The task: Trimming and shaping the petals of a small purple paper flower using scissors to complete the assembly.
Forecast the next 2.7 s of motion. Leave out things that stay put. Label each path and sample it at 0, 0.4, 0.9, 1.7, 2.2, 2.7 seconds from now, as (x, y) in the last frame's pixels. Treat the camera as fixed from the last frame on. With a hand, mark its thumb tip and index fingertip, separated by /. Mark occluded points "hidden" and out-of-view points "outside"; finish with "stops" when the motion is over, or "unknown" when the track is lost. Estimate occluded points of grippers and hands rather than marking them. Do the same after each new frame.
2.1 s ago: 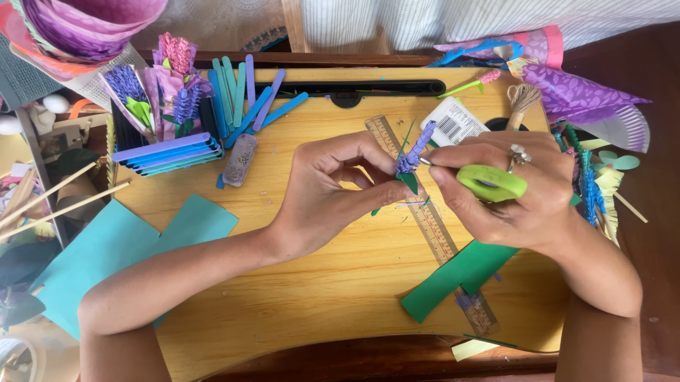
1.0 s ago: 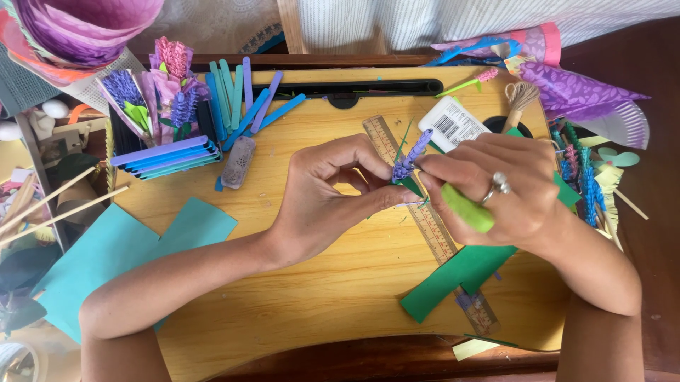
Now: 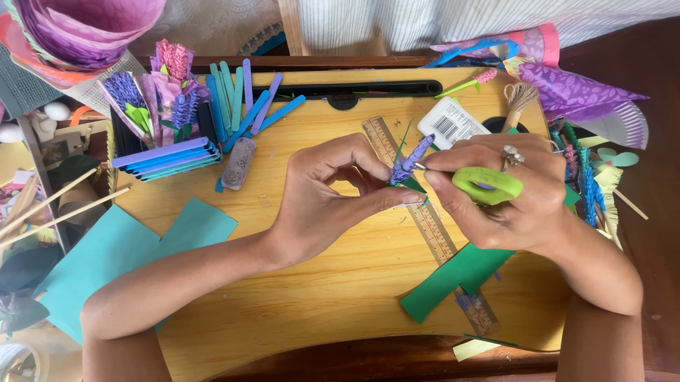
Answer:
purple paper flower with green stem: (405, 168) (404, 168) (405, 168) (391, 145) (366, 131) (355, 133)
green-handled scissors: (478, 181) (478, 179) (468, 192) (451, 146) (442, 196) (445, 198)
left hand: (414, 200)/(383, 190) (413, 199)/(378, 192) (413, 198)/(385, 195) (402, 172)/(380, 172) (375, 148)/(365, 142) (362, 146)/(351, 139)
right hand: (430, 169)/(435, 167) (428, 173)/(439, 176) (425, 171)/(428, 172) (434, 147)/(440, 143) (410, 202)/(417, 184) (498, 300)/(514, 280)

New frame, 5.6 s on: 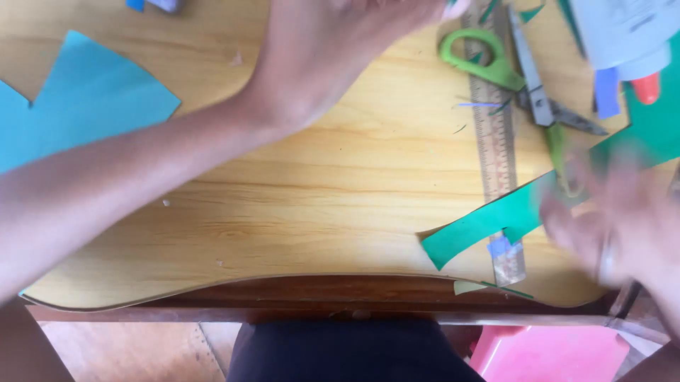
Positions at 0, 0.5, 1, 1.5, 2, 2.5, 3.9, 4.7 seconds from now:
purple paper flower with green stem: hidden (433, 59) (430, 65) (435, 108) (433, 121) (432, 82) (462, 122) (465, 128)
green-handled scissors: (534, 98) (524, 62) (544, 133) (484, 182) (461, 191) (477, 190) (522, 170) (516, 175)
left hand: (440, 17)/(424, 27) (431, 101)/(418, 86) (427, 107)/(418, 88) (433, 124)/(421, 112) (435, 136)/(409, 129) (430, 102)/(411, 97) (428, 138)/(450, 120) (433, 142)/(454, 131)
right hand: (554, 170)/(558, 129) (566, 86)/(556, 21) (559, 112)/(558, 99) (488, 142)/(494, 123) (472, 154)/(472, 134) (491, 158)/(492, 132) (531, 137)/(519, 133) (532, 145)/(515, 141)

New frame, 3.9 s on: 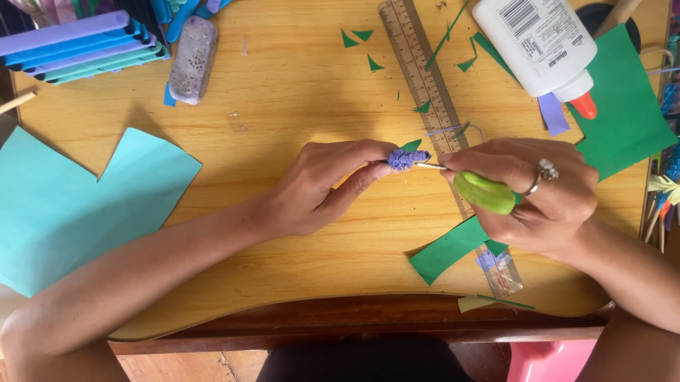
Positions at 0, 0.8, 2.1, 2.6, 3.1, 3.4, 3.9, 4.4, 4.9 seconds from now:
green-handled scissors: (478, 188) (472, 193) (461, 215) (480, 174) (476, 183) (472, 190) (473, 187) (466, 191) (459, 217)
left hand: (380, 173)/(396, 157) (385, 176)/(402, 165) (383, 177)/(400, 165) (383, 175)/(397, 164) (385, 179)/(398, 166) (386, 180)/(398, 167) (387, 180)/(396, 166) (389, 185)/(394, 174) (388, 186)/(395, 177)
right hand: (463, 162)/(450, 161) (461, 169)/(449, 167) (440, 181)/(439, 174) (455, 168)/(455, 161) (454, 172)/(454, 162) (456, 171)/(450, 167) (464, 165)/(455, 161) (462, 174)/(448, 166) (451, 189)/(443, 172)

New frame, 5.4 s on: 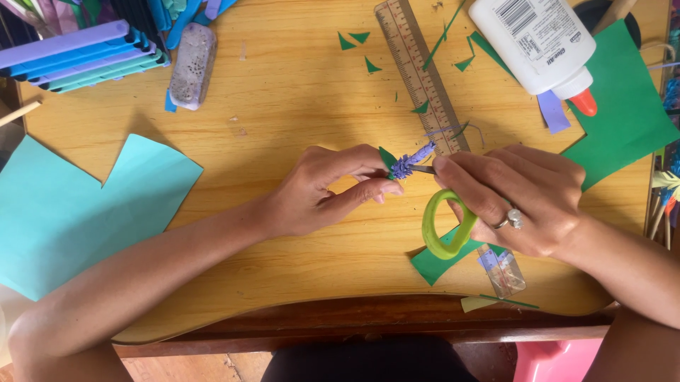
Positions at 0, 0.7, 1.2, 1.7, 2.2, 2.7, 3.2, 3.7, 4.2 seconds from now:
green-handled scissors: (455, 210) (464, 210) (470, 182) (468, 183) (463, 190) (470, 180) (463, 188) (467, 205) (468, 181)
left hand: (384, 190)/(397, 179) (388, 186)/(390, 166) (392, 193)/(388, 171) stops
right hand: (462, 211)/(440, 168) (457, 193)/(449, 174) (450, 162)/(448, 157) (449, 162)/(446, 158) (459, 168)/(445, 161) (455, 157)/(449, 154) (461, 163)/(443, 162) (467, 195)/(455, 169) (452, 161)/(446, 155)

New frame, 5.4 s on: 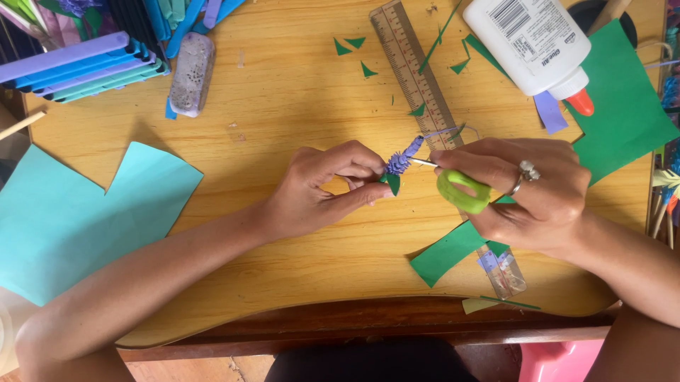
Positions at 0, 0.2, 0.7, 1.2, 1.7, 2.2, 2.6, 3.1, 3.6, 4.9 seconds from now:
purple paper flower with green stem: (399, 162) (400, 162) (397, 165) (397, 163) (397, 167) (397, 161) (397, 160) (396, 166) (391, 130) (396, 163)
green-handled scissors: (462, 186) (456, 191) (471, 192) (465, 191) (458, 194) (466, 199) (484, 188) (472, 176) (482, 173) (458, 191)
left hand: (388, 196)/(381, 178) (389, 195)/(381, 179) (394, 199)/(378, 180) (394, 197)/(376, 177) (394, 199)/(376, 181) (393, 201)/(376, 178) (393, 199)/(372, 178) (394, 202)/(373, 179) (380, 164)/(387, 163) (390, 193)/(377, 178)
right hand: (451, 166)/(441, 160) (455, 176)/(438, 164) (463, 171)/(447, 160) (460, 166)/(442, 160) (450, 173)/(437, 167) (432, 161)/(432, 162) (454, 184)/(458, 177) (443, 181)/(450, 171) (449, 174)/(460, 166) (443, 179)/(439, 168)

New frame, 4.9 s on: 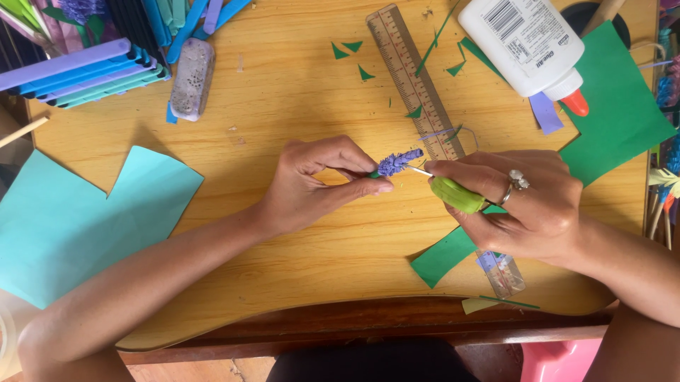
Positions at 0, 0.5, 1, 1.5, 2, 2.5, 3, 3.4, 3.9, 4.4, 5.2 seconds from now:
purple paper flower with green stem: (393, 164) (396, 166) (390, 155) (387, 139) (389, 161) (390, 174) (391, 172) (389, 168) (396, 196) (395, 204) (362, 138)
green-handled scissors: (455, 191) (438, 212) (444, 233) (460, 205) (454, 222) (445, 238) (442, 231) (440, 223) (479, 225) (502, 196) (517, 214)
left hand: (388, 194)/(375, 179) (388, 198)/(375, 183) (388, 191)/(371, 180) (378, 175)/(380, 161) (374, 172)/(378, 157) (373, 172)/(375, 161) (374, 173)/(375, 162) (374, 174)/(376, 159) (373, 175)/(384, 173) (371, 185)/(385, 183) (341, 167)/(350, 179)
right hand: (440, 179)/(436, 168) (439, 213)/(426, 172) (428, 195)/(427, 188) (452, 192)/(452, 164) (442, 174)/(444, 176) (432, 198)/(435, 189) (433, 192)/(432, 180) (436, 184)/(435, 174) (460, 199)/(447, 195) (467, 187)/(440, 203) (459, 184)/(474, 178)

